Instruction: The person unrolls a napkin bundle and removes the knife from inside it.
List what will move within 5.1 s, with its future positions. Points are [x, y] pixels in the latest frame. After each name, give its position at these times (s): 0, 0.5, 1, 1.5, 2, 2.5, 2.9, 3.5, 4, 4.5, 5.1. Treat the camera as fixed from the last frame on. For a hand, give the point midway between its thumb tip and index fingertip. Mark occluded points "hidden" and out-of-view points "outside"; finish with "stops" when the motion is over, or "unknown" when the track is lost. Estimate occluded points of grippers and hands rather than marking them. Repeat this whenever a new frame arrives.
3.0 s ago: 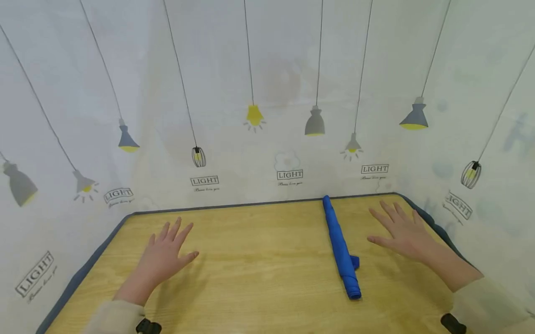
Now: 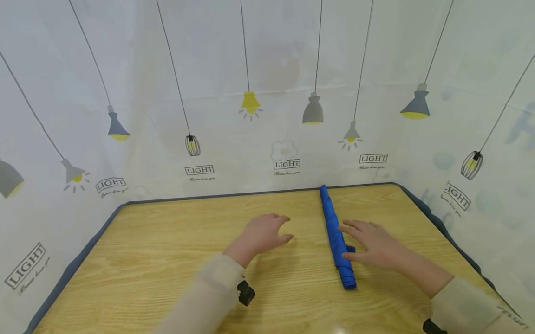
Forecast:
left hand: [290, 226] [309, 232] [327, 242] [327, 248] [327, 251] [328, 247] [325, 243] [327, 238] [331, 231] [334, 231] [340, 232]
right hand: [337, 237] [336, 244] [337, 250] [336, 251] [334, 254] [335, 255] [335, 250] [337, 251] [339, 251] [342, 254] [345, 256]

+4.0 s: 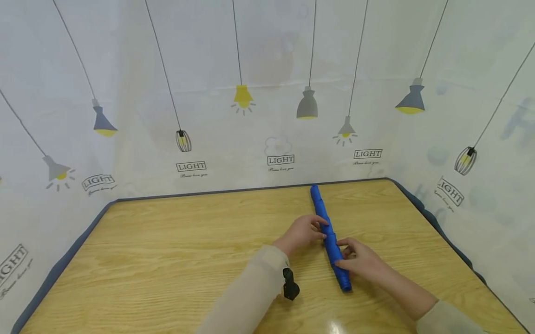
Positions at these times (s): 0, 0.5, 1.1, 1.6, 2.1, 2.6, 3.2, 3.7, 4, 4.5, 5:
blue cloth napkin: [330, 238] [332, 239] [335, 241] [336, 240] [336, 241] [339, 242] [340, 243] [341, 244] stops
left hand: [325, 228] [328, 228] [334, 229] stops
right hand: [333, 249] [336, 251] [339, 253] [335, 252] [336, 250] [342, 251] [347, 251] [360, 253] [365, 248] [356, 246] [350, 246]

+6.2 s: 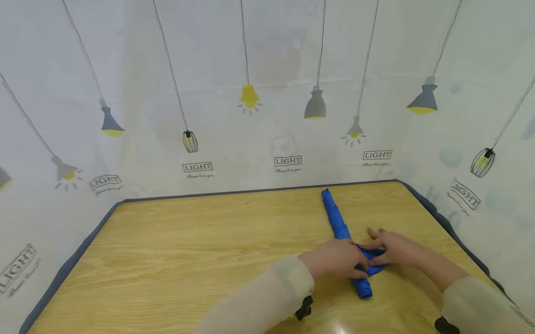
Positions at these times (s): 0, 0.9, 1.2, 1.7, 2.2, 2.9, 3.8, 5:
blue cloth napkin: [344, 236] [349, 247] [352, 253] [351, 256] [347, 259] [338, 258] [334, 257] [324, 256]
left hand: [364, 270] [353, 270] [346, 270] [342, 271] [337, 272] [323, 271] [322, 273] [302, 269]

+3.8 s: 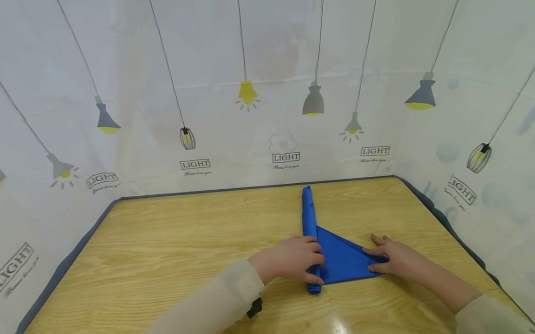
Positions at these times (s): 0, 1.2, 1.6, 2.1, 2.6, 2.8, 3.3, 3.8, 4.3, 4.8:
blue cloth napkin: [332, 253] [323, 252] [321, 251] [319, 251] [316, 250] [313, 250] [311, 250] [309, 250] [306, 250] [303, 249]
left hand: [320, 269] [301, 265] [301, 269] [298, 271] [291, 274] [287, 274] [287, 275] [279, 276] [272, 276] [267, 275]

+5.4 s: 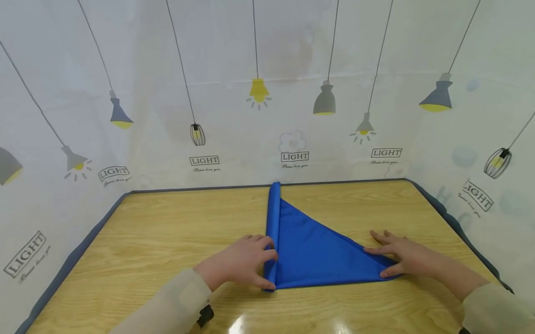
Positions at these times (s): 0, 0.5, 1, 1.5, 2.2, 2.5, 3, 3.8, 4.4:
blue cloth napkin: [309, 250] [309, 250] [306, 249] [303, 249] [299, 249] [298, 249] [296, 249] [292, 248] [291, 249]
left hand: [277, 268] [279, 264] [274, 263] [265, 264] [261, 268] [258, 268] [251, 271] [244, 271] [241, 272]

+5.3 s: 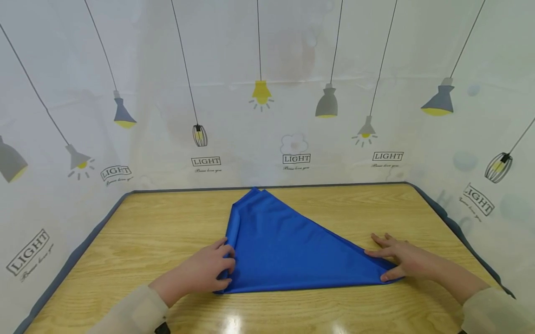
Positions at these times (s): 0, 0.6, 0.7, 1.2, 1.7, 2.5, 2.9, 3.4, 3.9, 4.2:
blue cloth napkin: [288, 250] [286, 250] [286, 250] [284, 250] [283, 251] [281, 251] [280, 250] stops
green knife: hidden hidden hidden hidden [226, 220] [218, 220] [214, 221] [213, 223] [212, 221] [209, 221]
left hand: [232, 271] [226, 270] [224, 270] [219, 269] [217, 271] [211, 271] [207, 274] [205, 275] [197, 275] [194, 275]

